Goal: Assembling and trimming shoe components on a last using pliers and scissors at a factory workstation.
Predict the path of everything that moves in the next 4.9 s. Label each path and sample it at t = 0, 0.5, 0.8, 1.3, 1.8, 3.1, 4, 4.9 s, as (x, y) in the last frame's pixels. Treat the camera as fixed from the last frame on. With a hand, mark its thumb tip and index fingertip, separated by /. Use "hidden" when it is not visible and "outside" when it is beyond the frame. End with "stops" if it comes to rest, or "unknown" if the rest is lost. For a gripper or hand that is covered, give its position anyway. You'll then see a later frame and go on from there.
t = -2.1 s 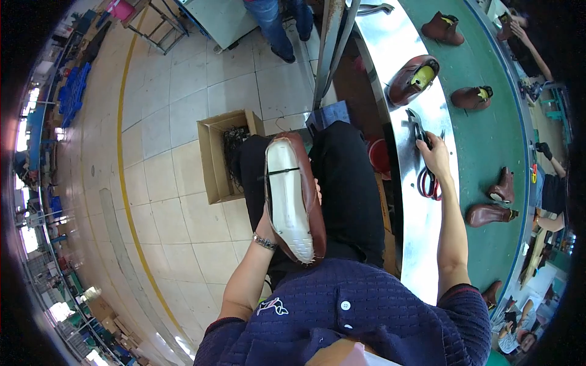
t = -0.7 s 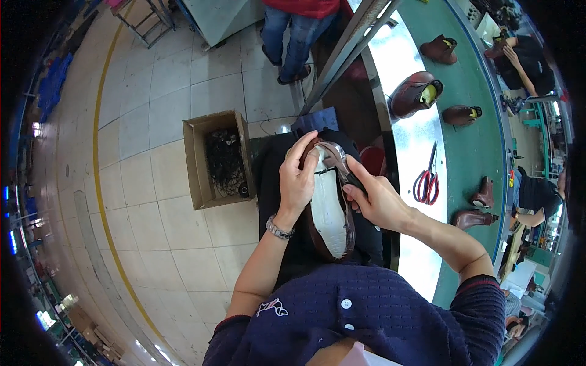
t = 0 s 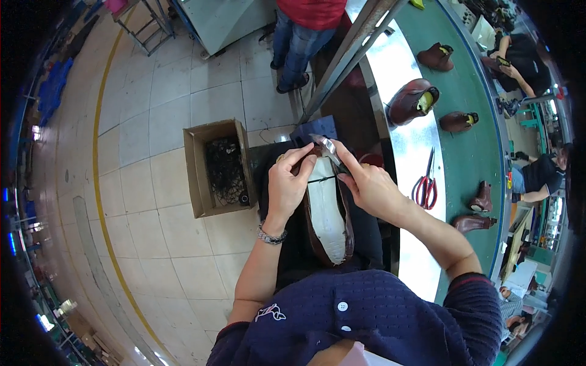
brown leather boot on last: (328, 203) (324, 207) (320, 207) (320, 209) (322, 206) (339, 216) (320, 207) (328, 201)
green-handled lasting pliers: (335, 158) (328, 157) (344, 174) (408, 167) (408, 167) (408, 167) (400, 196) (346, 225)
red-handled scissors: (426, 184) (426, 184) (426, 184) (426, 184) (419, 216) (424, 210) stops
thin black band: (321, 179) (317, 180) (317, 176) (305, 175) (316, 175) (278, 208) hidden hidden
left hand: (313, 157)/(311, 144) (308, 164)/(304, 148) (309, 168)/(306, 148) (302, 180)/(286, 153) (301, 211)/(294, 222) (292, 207)/(295, 202) (312, 226)/(298, 238) (316, 196)/(308, 170)
right hand: (344, 177)/(336, 140) (350, 183)/(331, 144) (350, 195)/(345, 156) (408, 177)/(416, 169) (414, 229)/(408, 218) (420, 219)/(429, 216) (401, 192)/(391, 189) (368, 239)/(343, 212)

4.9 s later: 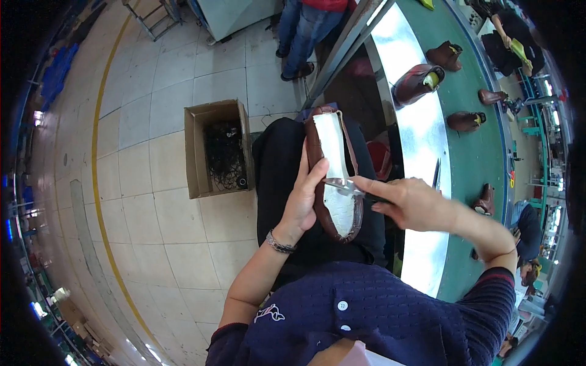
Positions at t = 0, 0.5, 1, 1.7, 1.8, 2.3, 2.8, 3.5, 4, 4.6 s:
brown leather boot on last: (333, 172) (326, 177) (325, 174) (326, 175) (324, 171) (323, 170) (329, 167) (368, 132) (361, 135) (361, 127)
green-handled lasting pliers: (355, 190) (321, 135) (321, 174) (333, 202) (325, 232) (344, 228) (359, 199) (407, 134) (401, 141) (413, 100)
left hand: (322, 160)/(313, 138) (324, 164)/(310, 138) (323, 191)/(312, 160) (338, 224)/(321, 185) (327, 210)/(320, 180) (339, 223)/(314, 181) (351, 222)/(338, 196) (374, 139)/(362, 113) (359, 158)/(370, 119) (365, 149)/(370, 115)
right hand: (378, 211)/(352, 177) (349, 154)/(319, 123) (351, 188)/(319, 157) (356, 205)/(318, 185) (353, 229)/(309, 230) (358, 227)/(320, 237) (373, 210)/(343, 190) (407, 155)/(395, 129) (401, 161)/(401, 134) (404, 129)/(405, 103)

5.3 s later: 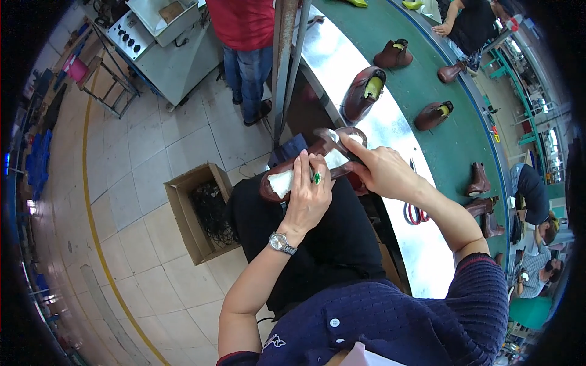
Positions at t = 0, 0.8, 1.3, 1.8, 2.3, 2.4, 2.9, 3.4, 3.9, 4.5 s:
brown leather boot on last: (315, 165) (320, 162) (318, 163) (315, 185) (291, 213) (297, 221) (304, 236) (311, 247) (316, 251) (324, 274)
green-handled lasting pliers: (342, 147) (327, 148) (304, 160) (344, 152) (373, 213) (370, 228) (356, 262) (350, 265) (349, 275) (379, 223)
left hand: (330, 180)/(320, 157) (309, 189)/(300, 157) (298, 200)/(267, 157) (300, 214)/(234, 179) (325, 257)/(277, 203) (322, 262)/(275, 209) (305, 232)/(302, 211) (311, 240)/(302, 227) (313, 251)/(303, 232) (296, 238)/(336, 247)
right hand: (353, 165)/(343, 133) (339, 170)/(334, 130) (321, 185)/(309, 146) (354, 165)/(345, 135) (368, 209)/(358, 208) (364, 235)/(355, 224) (342, 260)/(349, 276) (341, 278)/(371, 273) (340, 282)/(366, 294) (377, 231)/(389, 231)

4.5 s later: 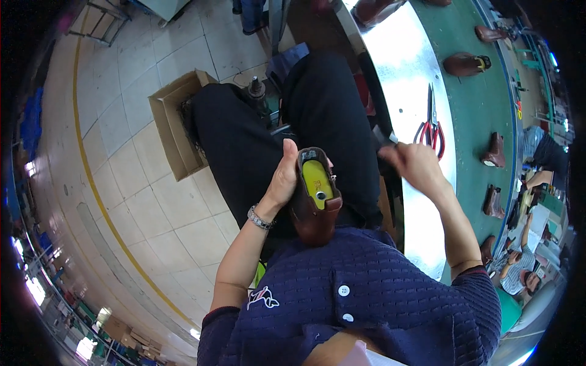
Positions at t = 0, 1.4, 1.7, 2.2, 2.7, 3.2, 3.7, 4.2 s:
brown leather boot on last: (315, 195) (487, 148) stops
brown leather boot on last: (466, 64) (466, 64) (471, 69) (476, 75) (481, 116) (309, 115) (334, 149) (341, 151)
green-handled lasting pliers: (388, 144) (421, 128) stops
right hand: (385, 153)/(398, 159) (477, 111)/(492, 111) (466, 69)/(478, 69) (479, 67)/(482, 69) (538, 82)/(527, 104) (363, 47)/(328, 43) (356, 163)/(343, 144) (361, 165)/(358, 149)

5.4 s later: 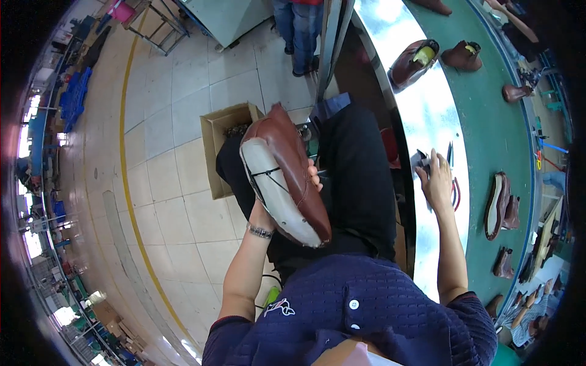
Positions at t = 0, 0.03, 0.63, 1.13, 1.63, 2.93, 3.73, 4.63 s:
brown leather boot on last: (285, 178) (285, 180) (318, 176) (320, 170) (321, 171) (320, 171) (309, 172) (319, 171)
green-handled lasting pliers: (425, 166) (425, 165) (430, 173) (335, 145) (332, 142) (312, 115) (426, 141) (425, 149)
red-handled scissors: (453, 181) (453, 181) (453, 181) (453, 181) (453, 181) (453, 181) (453, 181) (345, 208)
thin black band: (266, 174) (266, 170) (312, 146) (316, 144) (317, 143) (314, 144) (299, 139) (309, 140)
left hand: (277, 161)/(311, 159) (277, 163)/(311, 160) (299, 163)/(320, 161) (302, 121)/(302, 105) (300, 119)/(303, 106) (300, 123)/(299, 111) (300, 174)/(287, 182) (309, 186)/(296, 200)
right hand: (417, 168)/(429, 149) (421, 170)/(433, 153) (427, 153)/(422, 145) (330, 147)/(324, 117) (328, 153)/(330, 115) (331, 136)/(310, 99) (423, 157)/(436, 140) (353, 238)/(349, 227)

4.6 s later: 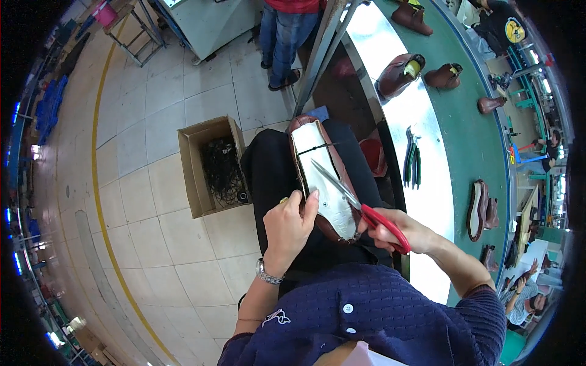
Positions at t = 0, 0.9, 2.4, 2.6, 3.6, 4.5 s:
brown leather boot on last: (325, 179) (328, 183) (356, 123) (352, 123) (349, 126) (347, 121)
green-handled lasting pliers: (412, 157) (412, 157) (427, 162) (421, 172) (395, 96) (378, 107)
red-handled scissors: (364, 210) (429, 201) (440, 204) stops
left hand: (316, 194)/(301, 209) (313, 150)/(307, 146) (368, 113)/(366, 99) (363, 107)/(351, 104) (356, 146)/(356, 112) (355, 137)/(355, 115)
right hand: (375, 238)/(360, 231) (423, 208)/(431, 207) (433, 150)/(423, 144) (419, 167)/(414, 152) (399, 117)/(392, 83) (385, 124)/(378, 95)

